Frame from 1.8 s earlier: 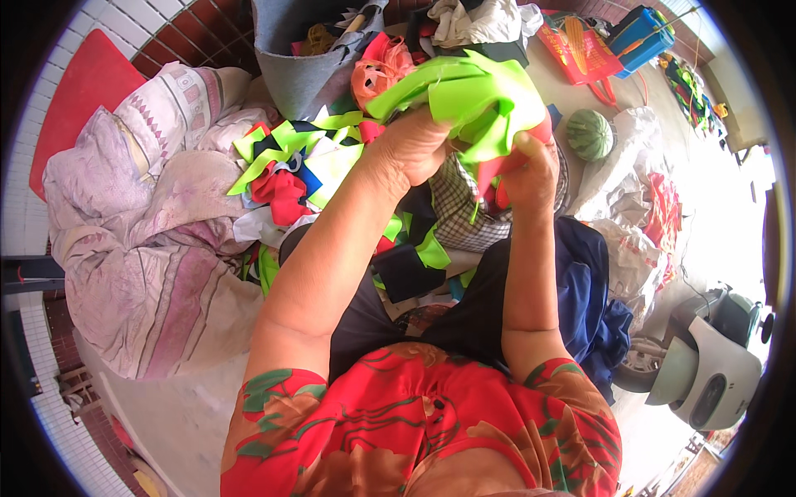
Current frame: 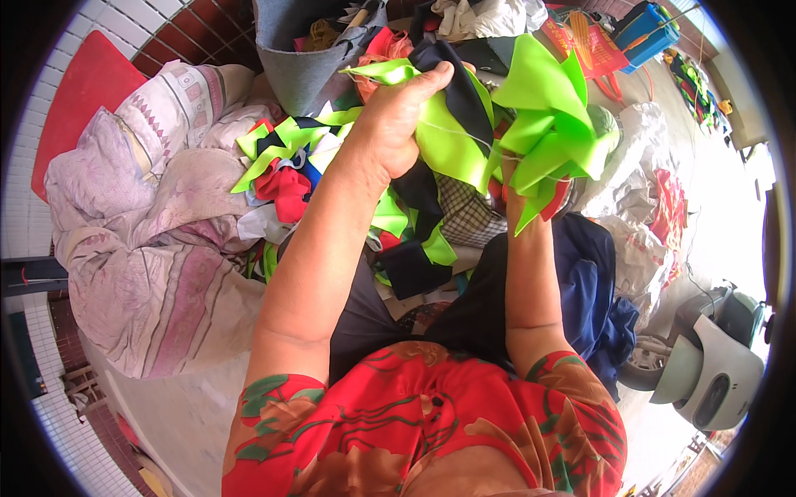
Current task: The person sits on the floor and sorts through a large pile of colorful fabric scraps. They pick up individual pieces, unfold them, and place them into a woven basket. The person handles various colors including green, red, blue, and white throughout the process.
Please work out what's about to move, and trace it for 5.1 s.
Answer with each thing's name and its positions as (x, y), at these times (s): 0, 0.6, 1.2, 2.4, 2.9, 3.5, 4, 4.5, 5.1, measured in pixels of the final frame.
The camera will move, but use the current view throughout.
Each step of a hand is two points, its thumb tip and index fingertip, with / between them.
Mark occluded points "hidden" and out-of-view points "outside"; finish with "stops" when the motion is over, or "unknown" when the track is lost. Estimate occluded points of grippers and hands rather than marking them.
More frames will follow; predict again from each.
bunch of neon green, black and red fabric scraps: (504, 122) (474, 126) (499, 129) (318, 168) stops
bunch of green, red and blue fabric scraps: hidden hidden hidden (494, 161) (494, 161) (495, 164) (530, 131) (552, 147) (581, 142)
left hand: (448, 65)/(467, 69) (447, 78)/(457, 87) (489, 115)/(491, 110) (301, 134)/(287, 99) (465, 218)/(469, 195) (458, 212)/(465, 189) (466, 201)/(467, 176) (473, 201)/(481, 163) (518, 207)/(508, 169)
right hand: (549, 131)/(540, 107) (560, 121)/(553, 96) (565, 122)/(536, 99) (555, 142)/(554, 140) (493, 168)/(513, 147) (490, 184)/(494, 175) (537, 138)/(535, 135) (549, 159)/(554, 158) (569, 160)/(574, 144)

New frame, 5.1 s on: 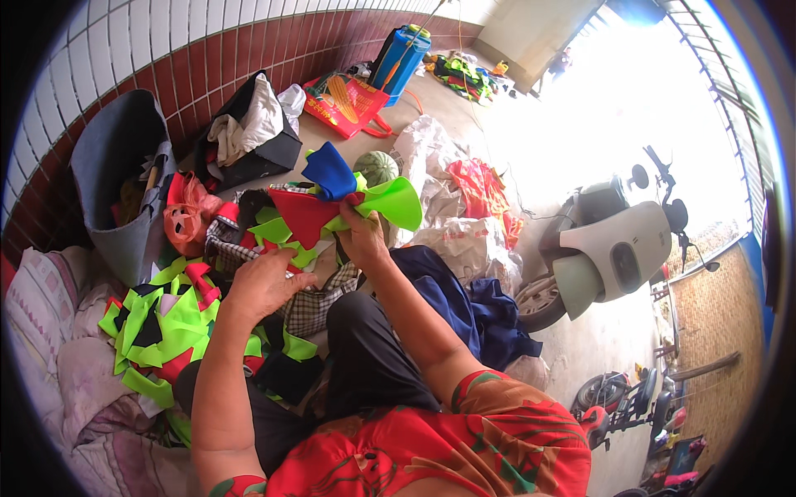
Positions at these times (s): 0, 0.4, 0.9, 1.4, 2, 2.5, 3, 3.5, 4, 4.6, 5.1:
bunch of green, red and blue fabric scraps: (338, 201) (313, 213) (291, 233) (293, 241) (295, 245) (295, 244) (287, 246) (251, 239) (245, 240) (268, 247) (262, 243)
left hand: (312, 281)/(293, 257) (280, 234)/(297, 207) (276, 221)/(279, 205) (277, 222)/(270, 204) (278, 225)/(269, 204) (278, 225)/(274, 208) (285, 224)/(284, 217) (261, 229)/(259, 222) (266, 235)/(257, 229) (258, 221)/(264, 207) (236, 210)/(239, 195)
right hand: (339, 220)/(335, 206) (322, 223)/(318, 212) (300, 249)/(294, 232) (325, 245)/(319, 231) (326, 256)/(325, 239) (350, 251)/(345, 244) (365, 227)/(349, 216) (304, 205)/(299, 196) (288, 218)/(280, 202) (310, 215)/(290, 205) (327, 210)/(313, 201)

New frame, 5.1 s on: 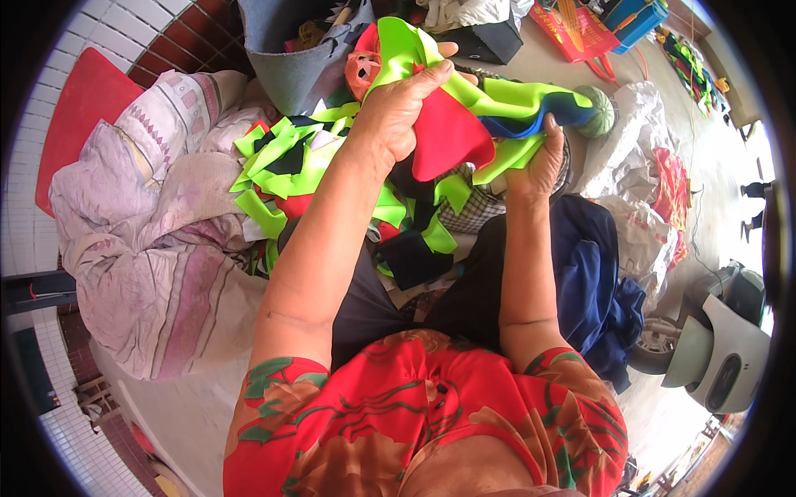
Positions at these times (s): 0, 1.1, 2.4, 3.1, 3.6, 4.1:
bunch of green, red and blue fabric scraps: (466, 114) (443, 93) (451, 101) (457, 101) (461, 91) (460, 112)
left hand: (449, 64)/(456, 52) (460, 76)/(465, 73) (434, 56)/(449, 48) (445, 63)/(461, 59) (406, 44)/(413, 34) (453, 107)/(458, 91)
right hand: (551, 117)/(538, 99) (459, 125)/(469, 106) (446, 132)/(459, 107) (482, 123)/(474, 104) (525, 121)/(507, 101) (539, 122)/(512, 92)

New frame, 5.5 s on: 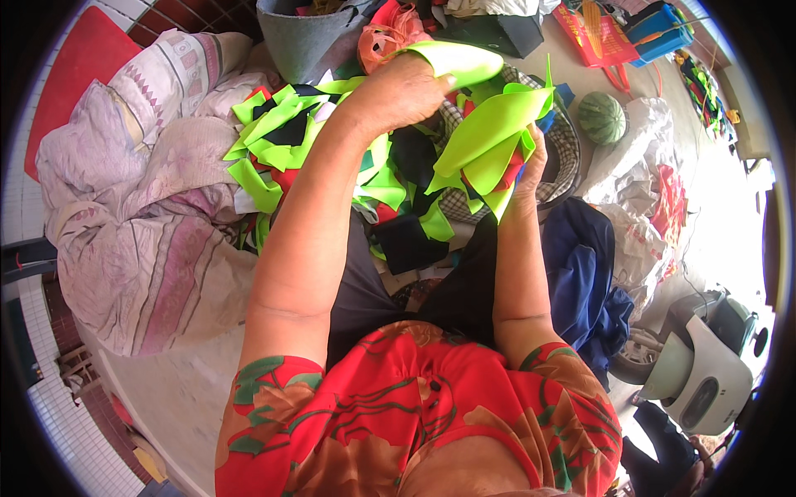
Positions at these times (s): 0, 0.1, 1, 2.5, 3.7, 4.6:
bunch of green, red and blue fabric scraps: (491, 130) (485, 131) (469, 104) (485, 106) (290, 151) (290, 151)
left hand: (448, 78)/(456, 69) (487, 90)/(492, 76) (432, 38)/(431, 37) (455, 107)/(458, 81) (438, 147)/(435, 130) (447, 193)/(457, 173)
right hand: (531, 120)/(502, 102) (516, 120)/(494, 101) (534, 117)/(530, 103) (546, 123)/(494, 79) (560, 124)/(553, 118) (474, 147)/(474, 112)

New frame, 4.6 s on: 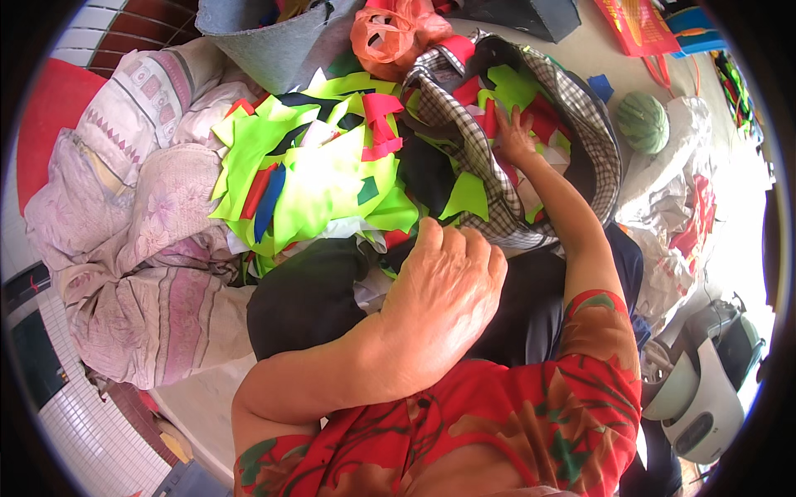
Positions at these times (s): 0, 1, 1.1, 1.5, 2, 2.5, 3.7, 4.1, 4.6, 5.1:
white fabric scrap: hidden (541, 143) (540, 147) (528, 153) (538, 194) (518, 258) (564, 203) (559, 191) (588, 353) (568, 444)
neon green fabric scraps: hidden (529, 148) (526, 150) (579, 147) (593, 170) (578, 225) (542, 219) (560, 201) (583, 169) (565, 196)
left hand: (458, 283)/(472, 257) (486, 262)/(491, 241) (486, 259)/(491, 236) (496, 242)/(506, 209) (503, 215)/(501, 189) (595, 251)/(564, 206) (568, 178)/(562, 180) (550, 122)/(563, 141) (575, 134)/(605, 127) (574, 349)/(651, 382)
right hand: (497, 151)/(498, 109) (556, 158)/(557, 143) (561, 158)/(560, 148) (612, 163)/(614, 151) (621, 187)/(610, 147) (609, 207)/(593, 160) (590, 183)/(568, 155) (596, 179)/(579, 149) (611, 167)/(602, 148) (618, 188)/(614, 155)

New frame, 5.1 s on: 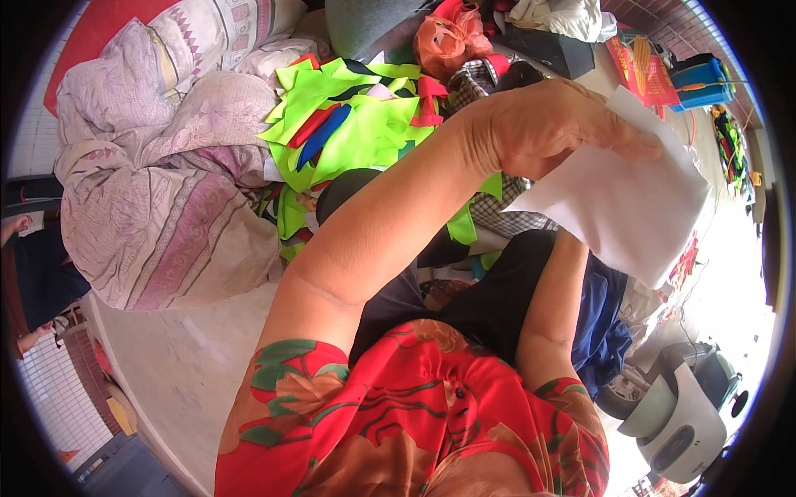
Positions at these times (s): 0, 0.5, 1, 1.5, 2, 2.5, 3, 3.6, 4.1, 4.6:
white fabric scrap: (628, 199) (605, 168) (583, 133) (574, 142) (523, 110) (432, 104) (340, 111) stops
neon green fabric scraps: (569, 178) (551, 194) (547, 192) (542, 202) (527, 176) (532, 163) (535, 182) (527, 146) (512, 115) (521, 103)
left hand: (603, 176)/(653, 157) (618, 130)/(634, 97) (576, 79)/(585, 88) (568, 87)/(575, 96) (493, 89)/(491, 89) (404, 58)/(385, 17) (537, 172)/(533, 121) (538, 118)/(535, 105) (521, 72)/(542, 62) (517, 46)/(535, 41)
right hand: (611, 167)/(608, 146) (604, 160)/(600, 134) (599, 155)/(565, 125) (594, 171)/(548, 129) (557, 138)/(537, 133) (569, 137)/(544, 125) (571, 132)/(547, 117) (581, 133)/(557, 106) (521, 159)/(529, 109) (568, 155)/(539, 108)

